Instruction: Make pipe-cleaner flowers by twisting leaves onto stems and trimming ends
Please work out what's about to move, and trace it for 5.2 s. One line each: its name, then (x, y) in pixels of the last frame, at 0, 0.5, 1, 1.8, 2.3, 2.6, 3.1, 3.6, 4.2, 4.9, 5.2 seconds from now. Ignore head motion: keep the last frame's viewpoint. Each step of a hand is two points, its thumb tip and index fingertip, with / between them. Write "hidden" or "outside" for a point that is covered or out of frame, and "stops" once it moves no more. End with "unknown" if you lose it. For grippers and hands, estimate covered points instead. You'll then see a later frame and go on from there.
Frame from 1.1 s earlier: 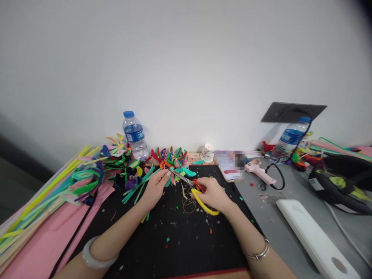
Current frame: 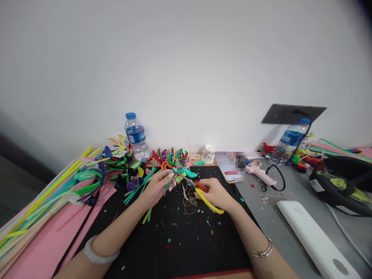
scissors with red and yellow handles: (196, 187) (194, 190) (195, 189) (197, 188) (194, 189) (194, 189) (195, 189) (196, 188) (195, 187) (198, 190) (205, 177)
teal pipe-cleaner leaf: (170, 181) (166, 176) (165, 175) (166, 175) (167, 175) (169, 173) (166, 174) (168, 183) (171, 180) (171, 184) (170, 181)
left hand: (174, 175)/(175, 178) (170, 176)/(171, 173) (172, 173)/(172, 176) (173, 175)/(172, 175) (168, 175)/(170, 172) (166, 174)/(170, 172) (170, 173)/(170, 175) (171, 178)/(171, 179) (173, 175)/(172, 177) (176, 178)/(175, 182) (174, 176)/(174, 176)
right hand: (196, 194)/(208, 194) (191, 195)/(202, 197) (192, 195)/(204, 196) (195, 195)/(208, 194) (192, 196)/(204, 197) (191, 195)/(203, 197) (194, 194)/(204, 195) (198, 193)/(204, 193) (191, 196)/(197, 189) (201, 192)/(204, 195) (204, 181)/(209, 184)

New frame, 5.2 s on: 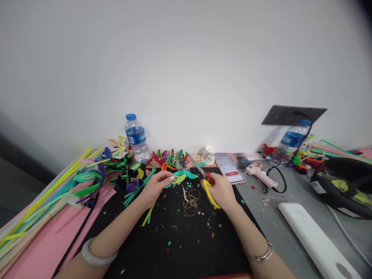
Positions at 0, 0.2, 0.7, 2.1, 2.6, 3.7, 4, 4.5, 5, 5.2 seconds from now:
teal pipe-cleaner leaf: (170, 183) (170, 186) (185, 187) (191, 190) (191, 189) (191, 192) (196, 191) (193, 193) (189, 192) (192, 185)
left hand: (174, 177)/(174, 178) (175, 177)/(176, 173) (181, 182)/(176, 184) (189, 190)/(187, 195) (187, 190)/(187, 193) (190, 193)/(184, 207) (192, 197)/(186, 210) (191, 196)/(185, 208) (187, 194)/(181, 206) (185, 190)/(177, 201)
right hand: (204, 182)/(209, 186) (207, 180)/(210, 180) (194, 190)/(193, 192) (193, 188)/(193, 194) (192, 188)/(192, 190) (195, 187)/(196, 196) (191, 189)/(196, 201) (190, 192)/(192, 200) (195, 187)/(195, 191) (199, 183)/(197, 181)

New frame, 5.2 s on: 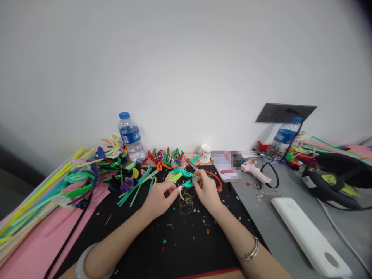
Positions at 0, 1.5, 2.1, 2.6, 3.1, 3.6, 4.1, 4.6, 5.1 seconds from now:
teal pipe-cleaner leaf: (188, 184) (187, 174) stops
teal pipe-cleaner stem: (155, 181) (176, 212) (166, 194) (172, 188) (172, 189) (171, 186) (168, 182) (168, 184) (175, 186)
yellow pipe-cleaner stem: (151, 187) (175, 216) (187, 207) (170, 209) stops
left hand: (180, 188)/(172, 200) (182, 198)/(177, 204) (169, 181)/(165, 191) (172, 180)/(167, 188) (173, 185)/(171, 190) (174, 183)/(172, 188) (172, 181)/(174, 182) (168, 177)/(172, 176) (176, 189)/(175, 200)
right hand: (195, 181)/(193, 180) (183, 188)/(188, 197) (194, 180)/(191, 187) (186, 190)/(185, 180) (181, 194)/(176, 194) (179, 188)/(179, 191) (182, 185)/(183, 188) stops

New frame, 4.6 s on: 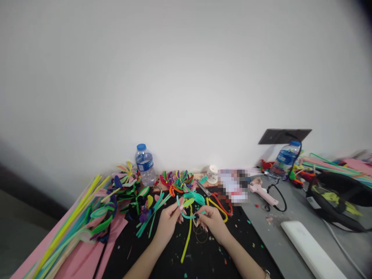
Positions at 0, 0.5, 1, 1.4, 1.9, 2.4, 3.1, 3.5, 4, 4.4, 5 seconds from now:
teal pipe-cleaner stem: (186, 215) (195, 221) (198, 222) (200, 226) (201, 223) (199, 222) (176, 220) (167, 218) stops
yellow pipe-cleaner stem: (188, 235) (188, 235) (188, 235) (188, 235) (188, 235) (188, 235) (186, 242) (196, 235) (196, 232) (193, 212) (191, 215)
left hand: (183, 205)/(185, 201) (191, 217)/(191, 228) (193, 218)/(191, 231) (195, 222)/(194, 230) (190, 216)/(193, 208) (186, 212)/(188, 213) (172, 202)/(172, 203) (178, 203)/(179, 202) (183, 203)/(184, 203) (182, 206)/(184, 198) (186, 208)/(187, 198)
right hand: (196, 214)/(197, 216) (195, 213)/(197, 217) (195, 212)/(196, 214) (196, 212)/(198, 214) (199, 207)/(201, 211) (197, 210)/(199, 215) (189, 230)/(189, 230) (195, 225)/(191, 220) (192, 224)/(191, 220) (196, 216)/(195, 214) (195, 219)/(194, 217)

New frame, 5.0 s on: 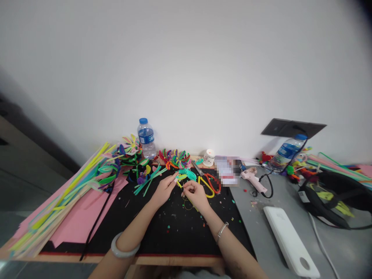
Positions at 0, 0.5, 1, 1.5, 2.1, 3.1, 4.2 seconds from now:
yellow pipe-cleaner stem: (181, 185) (186, 194) (178, 180) (177, 179) (184, 186) (186, 186) (187, 184)
left hand: (177, 179)/(180, 172) (184, 185)/(184, 194) (180, 181)/(183, 186) (178, 179)/(182, 180) (179, 185)/(178, 194) (184, 189)/(183, 194) (182, 186)/(179, 195)
right hand: (184, 190)/(184, 188) (184, 188)/(186, 187) (185, 188)/(185, 187) (186, 188)/(186, 186) (190, 183)/(191, 183) (194, 180)/(195, 183) (195, 179)/(197, 181)

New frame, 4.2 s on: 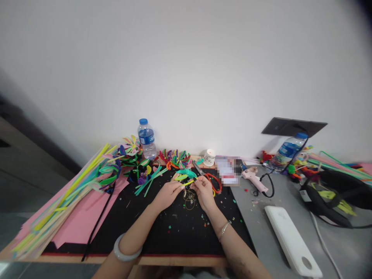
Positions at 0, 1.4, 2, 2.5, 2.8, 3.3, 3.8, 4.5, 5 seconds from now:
yellow pipe-cleaner stem: (187, 184) (186, 179) (182, 177) (185, 191) (185, 190) (183, 197) (186, 191) (186, 189) (185, 187)
left hand: (183, 186)/(180, 195) (178, 180)/(180, 189) (175, 179)/(175, 187) (179, 191)/(178, 199) (178, 192)/(177, 198) (179, 195)/(176, 202) (184, 189)/(181, 197) (183, 189)/(180, 199) (182, 186)/(179, 195)
right hand: (195, 179)/(197, 181) (195, 178)/(197, 182) (188, 186)/(189, 182) (183, 192)/(181, 194) (184, 192)/(183, 194) (181, 196)/(181, 200) (184, 188)/(187, 194) (185, 187)/(187, 194) (189, 184)/(187, 186)

